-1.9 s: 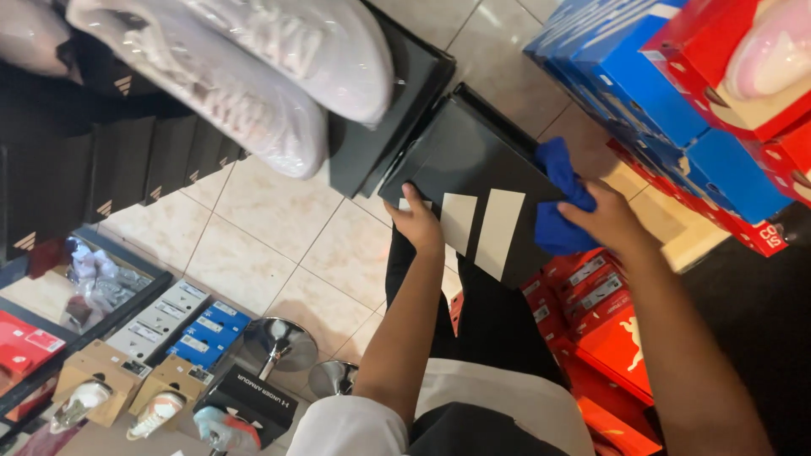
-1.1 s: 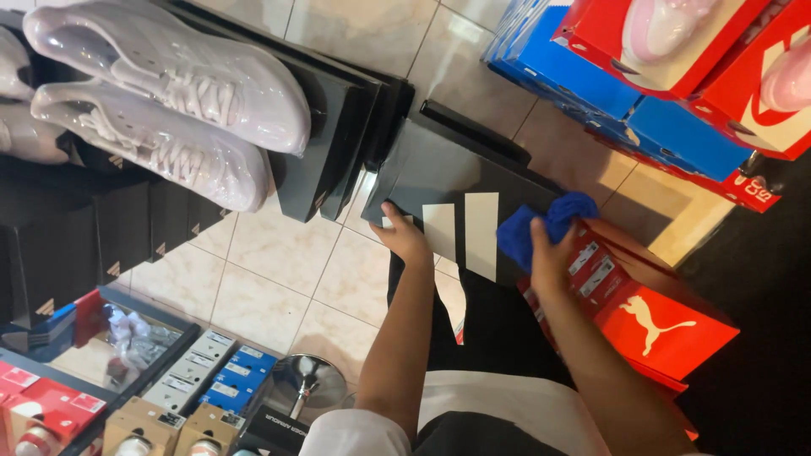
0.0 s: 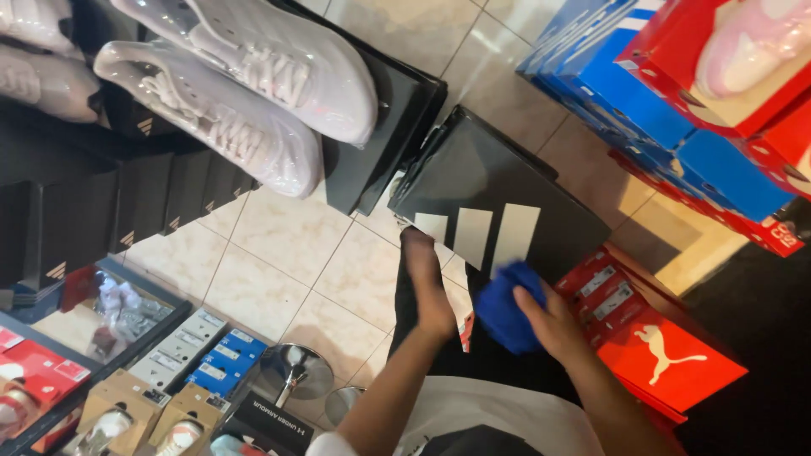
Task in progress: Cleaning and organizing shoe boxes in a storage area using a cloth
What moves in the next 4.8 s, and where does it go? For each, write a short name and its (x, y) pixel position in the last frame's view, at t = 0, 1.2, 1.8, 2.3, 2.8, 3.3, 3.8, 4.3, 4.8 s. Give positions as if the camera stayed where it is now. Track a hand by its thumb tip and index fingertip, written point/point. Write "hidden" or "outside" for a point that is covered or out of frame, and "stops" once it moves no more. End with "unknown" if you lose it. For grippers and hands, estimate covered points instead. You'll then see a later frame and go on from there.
blue cleaning cloth: (509, 307) (415, 228) (482, 308) (603, 115) (544, 117) (513, 118) (549, 147) (401, 312) (413, 271)
black Adidas shoe box: (497, 209) (502, 228) (503, 223) (570, 191) (544, 207) (537, 205) (536, 204) (506, 259) (487, 232)
left hand: (443, 283)/(426, 245) (385, 206)/(384, 203) (471, 281)/(467, 255) (624, 139)/(613, 94) (608, 144)/(628, 119) (558, 137)/(564, 111) (594, 174)/(591, 161) (396, 295)/(391, 299) (421, 241)/(414, 230)
right hand: (519, 293)/(513, 287) (533, 228)/(572, 194) (564, 248)/(582, 200) (649, 268)/(664, 232) (601, 281)/(618, 250) (604, 284)/(615, 256) (606, 286)/(616, 255) (630, 352)/(605, 285) (519, 285)/(525, 270)

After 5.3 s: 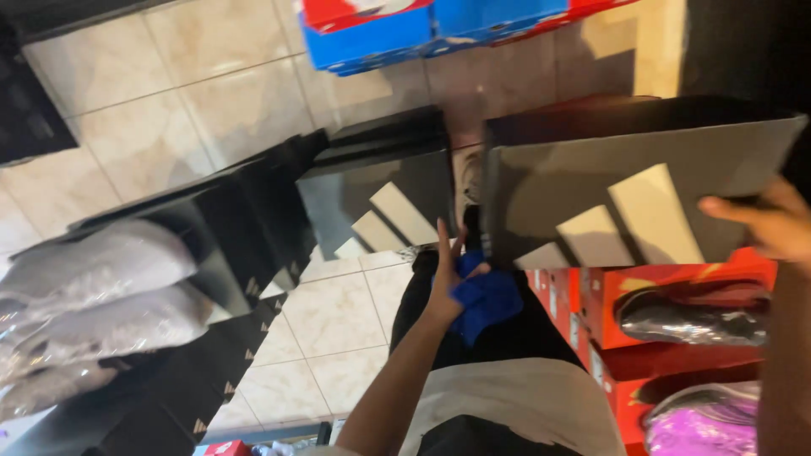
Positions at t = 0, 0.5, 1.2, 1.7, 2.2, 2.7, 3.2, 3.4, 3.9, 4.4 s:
blue cleaning cloth: (485, 298) (553, 265) (418, 192) (392, 186) (379, 204) (329, 183) (374, 152) (328, 166) (377, 180) (417, 155)
black Adidas shoe box: (634, 190) (700, 179) (614, 197) stops
black Adidas shoe box: (380, 203) (380, 203) (356, 201) (368, 201) (380, 192) stops
left hand: (486, 268)/(451, 226) (582, 238)/(569, 216) (359, 219)/(328, 211) (329, 210)/(323, 213) (326, 218)/(321, 215) (341, 220)/(339, 224) (333, 213)/(327, 211) (334, 215)/(328, 215) (305, 216)/(313, 203) (334, 210)/(323, 205)
right hand: (709, 211)/(708, 179) (757, 192)/(789, 153) (421, 217)/(419, 168) (385, 214)/(387, 171) (387, 225)/(364, 198) (324, 208)/(299, 180) (368, 155)/(373, 140) (313, 177)/(316, 167) (369, 195)/(359, 179) (403, 177)/(399, 148)

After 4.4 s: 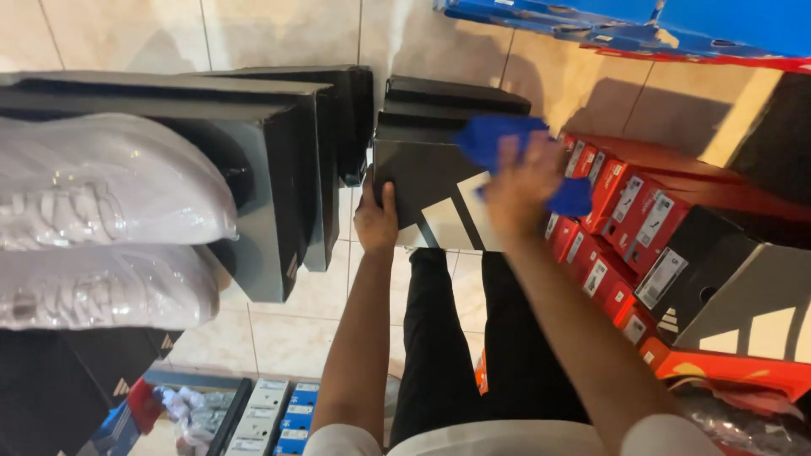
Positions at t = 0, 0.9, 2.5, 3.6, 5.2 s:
blue cleaning cloth: (520, 158) (538, 253) (507, 259) (567, 260) (431, 196)
black Adidas shoe box: (459, 193) (471, 195) (470, 174) (509, 202) (456, 190)
left hand: (390, 185)/(373, 173) (394, 198)/(382, 193) (436, 193)/(411, 169) (443, 206)/(428, 177) (371, 245)/(345, 207)
right hand: (487, 176)/(505, 142) (549, 219)/(565, 219) (515, 248)/(502, 246) (542, 228)/(539, 211) (406, 216)/(407, 188)

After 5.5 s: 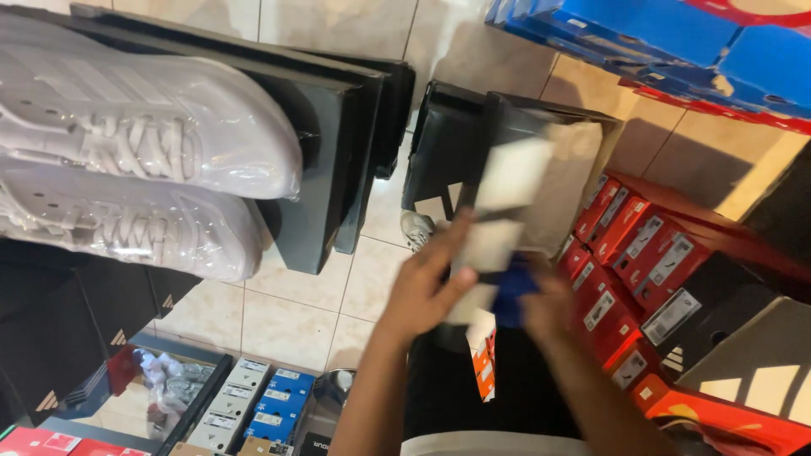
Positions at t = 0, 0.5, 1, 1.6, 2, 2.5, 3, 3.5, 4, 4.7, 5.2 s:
blue cleaning cloth: (513, 291) (590, 291) (611, 300) (684, 247) (698, 30) outside outside (452, 14) (449, 11) (502, 165) (500, 133)
black Adidas shoe box: (526, 203) (549, 184) (555, 218) outside outside outside outside outside outside stops
black Adidas shoe box: (444, 158) (444, 158) (444, 158) (444, 158) (444, 158) (444, 158) (444, 158) (444, 158) (444, 158) (481, 154) (486, 167)
left hand: (473, 265)/(464, 219) (503, 206)/(469, 178) (484, 254)/(453, 222) outside outside/(379, 26) outside outside/(407, 6) (443, 12)/(429, 29) (418, 11)/(424, 12) (433, 172)/(407, 154) (437, 171)/(413, 146)
right hand: (497, 292)/(503, 270) (564, 271)/(582, 238) (600, 281)/(585, 253) (607, 229)/(615, 96) outside outside outside (441, 25)/outside (449, 27)/outside (464, 192)/(480, 159) (487, 122)/(495, 110)

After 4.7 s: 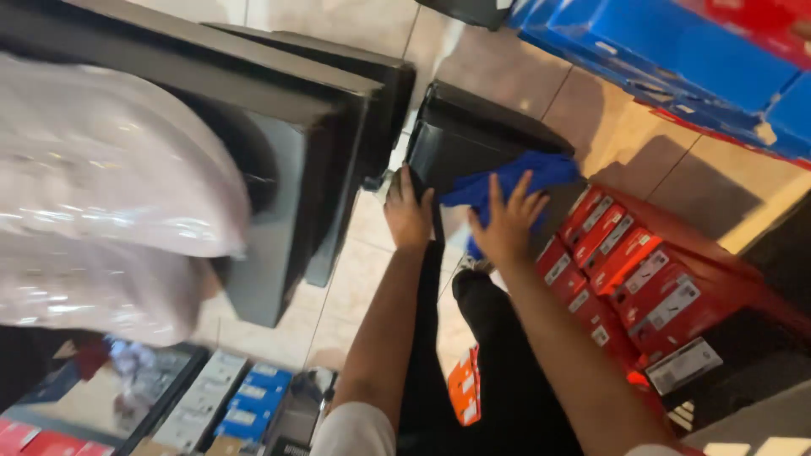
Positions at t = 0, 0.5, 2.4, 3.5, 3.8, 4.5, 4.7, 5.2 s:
blue cleaning cloth: (509, 190) (510, 152) (467, 200) (572, 205) (558, 253) (533, 228) (568, 200) (511, 259)
black Adidas shoe box: (488, 177) (490, 192) (503, 193) (509, 184) (515, 197) (549, 180) (552, 178) (545, 175)
left hand: (434, 190)/(407, 168) (437, 187)/(413, 159) (418, 180)/(422, 155) (424, 180)/(422, 154) (433, 203)/(413, 177) (466, 184)/(452, 161) (472, 189)/(460, 159) (473, 190)/(462, 159)
right hand: (466, 214)/(486, 181) (496, 139)/(507, 125) (453, 220)/(466, 194) (571, 188)/(584, 183) (587, 235)/(579, 228) (562, 209)/(554, 210) (593, 173)/(583, 176) (539, 255)/(523, 259)

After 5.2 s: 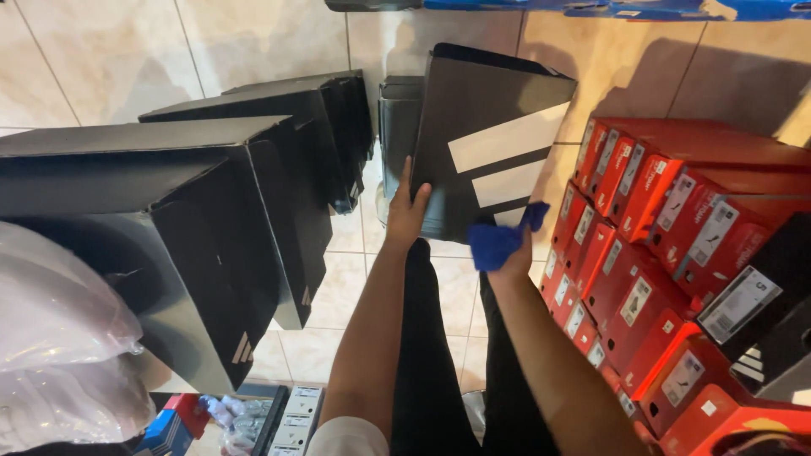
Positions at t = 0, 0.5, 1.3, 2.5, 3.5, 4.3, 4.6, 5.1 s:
blue cleaning cloth: (504, 238) (422, 234) (581, 209) (397, 140) (431, 105) (536, 264) (528, 259) (548, 359)
black Adidas shoe box: (492, 146) (480, 144) (509, 172) (441, 160) (448, 157) (503, 141) (463, 164) (482, 241)
left hand: (429, 185)/(410, 158) (425, 185)/(406, 159) (446, 207)/(416, 178) (352, 225)/(322, 184) (362, 227)/(328, 186) (453, 167)/(425, 149) (443, 203)/(409, 181) (423, 358)/(360, 295)
right hand: (533, 225)/(517, 234) (444, 238)/(436, 233) (578, 191)/(593, 174) (380, 173)/(386, 146) (402, 154)/(428, 131) (520, 238)/(538, 223) (505, 230)/(517, 203) (536, 332)/(542, 315)

